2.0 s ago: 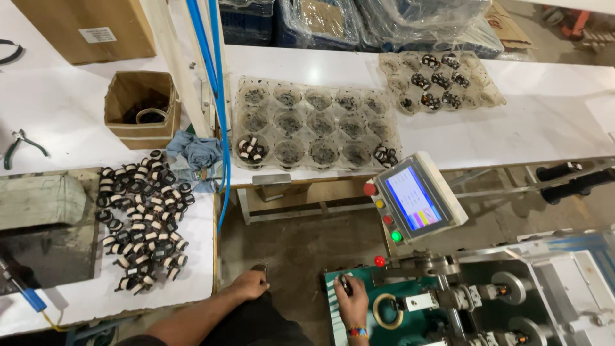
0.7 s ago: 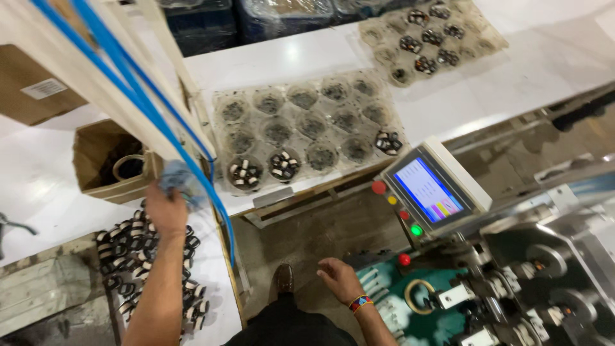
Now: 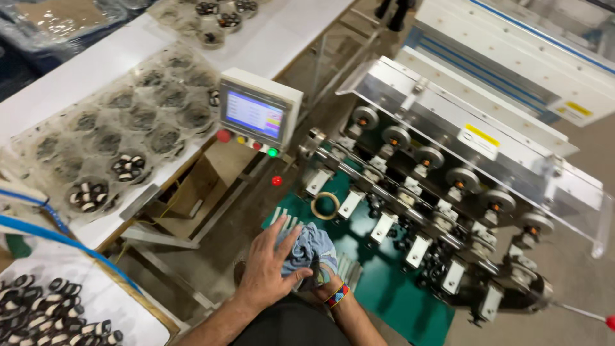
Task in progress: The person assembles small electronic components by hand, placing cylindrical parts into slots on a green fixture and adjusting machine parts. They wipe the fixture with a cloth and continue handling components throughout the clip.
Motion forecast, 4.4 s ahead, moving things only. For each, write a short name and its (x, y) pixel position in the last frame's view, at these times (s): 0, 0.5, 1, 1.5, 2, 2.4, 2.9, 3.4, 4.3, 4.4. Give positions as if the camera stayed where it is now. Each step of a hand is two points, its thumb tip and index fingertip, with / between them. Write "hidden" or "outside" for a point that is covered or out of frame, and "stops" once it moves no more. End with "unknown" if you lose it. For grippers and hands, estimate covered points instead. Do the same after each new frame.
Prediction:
light blue cloth: (309, 252) (371, 311) (383, 307) (377, 315) (382, 303) (367, 317) (383, 334) (380, 325) (367, 301) (371, 301)
left hand: (311, 272)/(296, 227) (374, 302)/(370, 293) (393, 312)/(392, 282) (404, 319)/(400, 319) outside/(417, 335) (407, 336)/(397, 334) outside outside/(398, 339) (380, 308)/(385, 286) (390, 319)/(389, 287)
right hand: (304, 252)/(290, 246) (367, 298)/(353, 292) (375, 306)/(369, 293) (361, 306)/(362, 292) (348, 324)/(346, 304) (337, 336)/(332, 318) outside/(349, 320) outside/(320, 322) (382, 316)/(376, 290) (372, 309)/(370, 288)

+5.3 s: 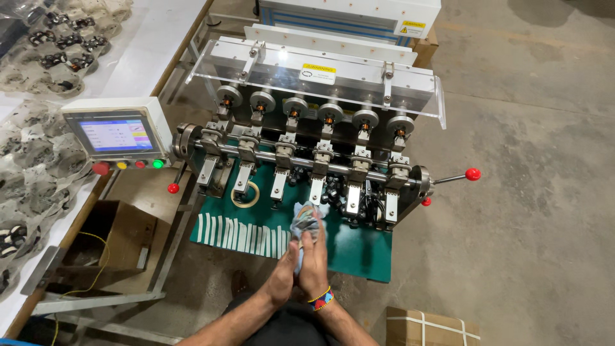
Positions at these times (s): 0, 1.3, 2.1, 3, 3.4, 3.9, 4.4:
light blue cloth: (305, 231) (338, 244) (309, 259) (343, 244) (369, 264) (335, 244) (353, 242)
left hand: (290, 242)/(311, 229) (277, 238)/(291, 243) (301, 255)/(315, 257) (240, 273)/(237, 273) (212, 289)/(206, 293) (213, 298)/(205, 300) (213, 313)/(206, 323)
right hand: (308, 232)/(312, 213) (344, 239)/(349, 228) (309, 245)/(312, 241) (318, 232)/(326, 216) (340, 263)/(358, 248) (315, 259)/(317, 238) (318, 243)/(331, 224)

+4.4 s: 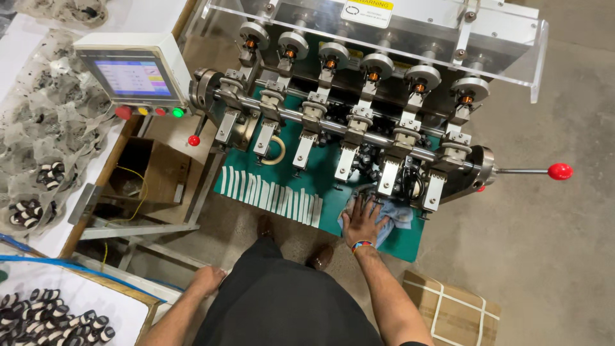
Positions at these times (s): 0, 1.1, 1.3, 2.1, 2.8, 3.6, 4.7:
light blue cloth: (382, 215) (228, 213) (186, 213) (5, 248) stops
roll of masking tape: (271, 150) (271, 150) (271, 150) (271, 150) (250, 168) (265, 201) (249, 200)
left hand: (233, 265)/(226, 272) (221, 203)/(224, 201) (175, 195)/(178, 202) (62, 188)/(18, 188) (226, 188)/(228, 181) (247, 188)/(247, 182) (230, 183)/(230, 183)
right hand: (343, 212)/(361, 193) (234, 218)/(220, 214) (218, 232)/(211, 229) (277, 213)/(284, 211) (234, 180)/(232, 173) (254, 202)/(260, 200) (240, 196)/(243, 192)

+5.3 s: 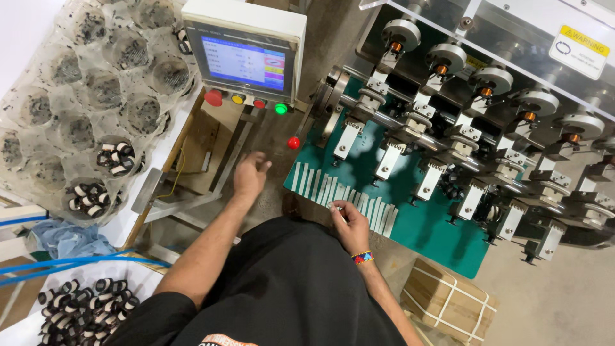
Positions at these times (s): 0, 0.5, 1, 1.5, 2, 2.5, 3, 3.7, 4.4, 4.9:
roll of masking tape: (338, 210) (330, 204) (328, 208) (333, 202) (424, 239) (455, 238) stops
rotating clamp bar with red-knobbed handle: (483, 163) (483, 163) (483, 163) (483, 163) (483, 163) (483, 163) (483, 163) (483, 163) (483, 163) (462, 162)
short lever with red knob: (294, 143) (294, 143) (294, 143) (294, 143) (294, 143) (294, 143) (294, 143) (294, 143) (287, 130) (294, 130)
left hand: (269, 160)/(263, 152) (239, 151)/(238, 146) (246, 142)/(255, 152) (250, 146)/(254, 156) (291, 217)/(286, 216) (303, 209)/(291, 220) (303, 190)/(296, 196) (283, 106)/(284, 116) (296, 102)/(289, 120) (300, 104)/(303, 119)
right hand: (334, 208)/(334, 204) (328, 207)/(329, 197) (327, 209)/(326, 202) (329, 211)/(338, 192) (409, 241)/(422, 230) (443, 246)/(454, 235) (518, 264)/(510, 268) outside outside outside

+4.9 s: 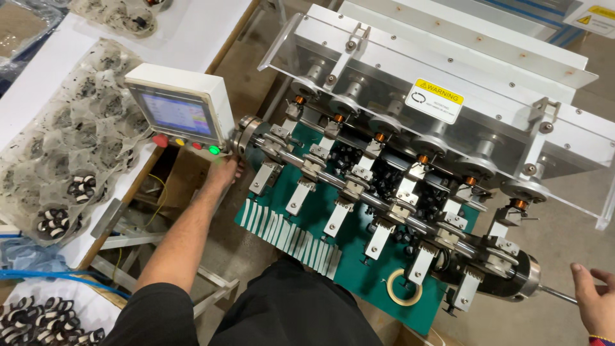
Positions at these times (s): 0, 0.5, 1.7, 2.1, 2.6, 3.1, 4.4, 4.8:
roll of masking tape: (405, 286) (405, 286) (405, 286) (404, 287) (317, 254) (325, 268) (343, 315) (336, 312)
short lever with red knob: (229, 171) (230, 171) (225, 180) (224, 185) stops
left hand: (240, 149)/(247, 162) (239, 148)/(248, 165) (206, 160)/(239, 164) (268, 279)/(256, 283) (299, 248)/(297, 239) (319, 274)/(319, 256) (371, 280)/(369, 278) (369, 281)/(374, 270)
right hand: (572, 256)/(592, 268) (553, 254)/(563, 269) (509, 277)/(512, 269) (390, 297)/(398, 290) (314, 266)/(320, 260) (321, 280)/(326, 277) (360, 308)/(347, 312) (347, 300)/(340, 311)

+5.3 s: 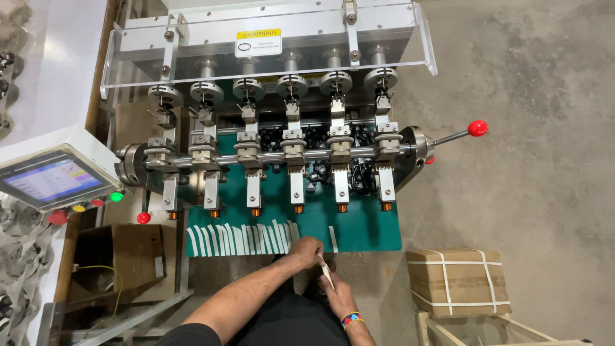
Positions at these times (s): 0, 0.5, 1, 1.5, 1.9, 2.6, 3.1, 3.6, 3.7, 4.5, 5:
roll of masking tape: (326, 275) (327, 279) (326, 277) (323, 277) (324, 276) (320, 281) (319, 275) (312, 278) (314, 283) (301, 274) (307, 276)
strip of masking tape: (321, 260) (326, 252) (328, 242) stops
strip of masking tape: hidden hidden hidden (320, 265) (322, 245) (321, 240) stops
strip of masking tape: hidden hidden hidden hidden hidden (313, 255) (317, 244) stops
strip of masking tape: hidden hidden hidden hidden hidden hidden hidden (309, 267) (311, 259) (310, 240) (310, 240)
left hand: (327, 263)/(320, 255) (327, 234)/(321, 232) (331, 231)/(326, 221) (323, 254)/(317, 250) (326, 230)/(321, 218) (312, 227)/(308, 232) (319, 228)/(316, 221) (314, 264)/(308, 256) (315, 245)/(309, 240) (303, 270)/(298, 259) (304, 227)/(303, 216)
right hand: (321, 271)/(320, 274) (330, 260)/(321, 270) (319, 257)/(319, 273) (317, 268)/(315, 273) (321, 247)/(313, 266) (318, 264)/(311, 276) (315, 252)/(310, 271) (303, 269)/(302, 271) (310, 263)/(302, 271) (291, 271)/(295, 266) (306, 251)/(298, 266)

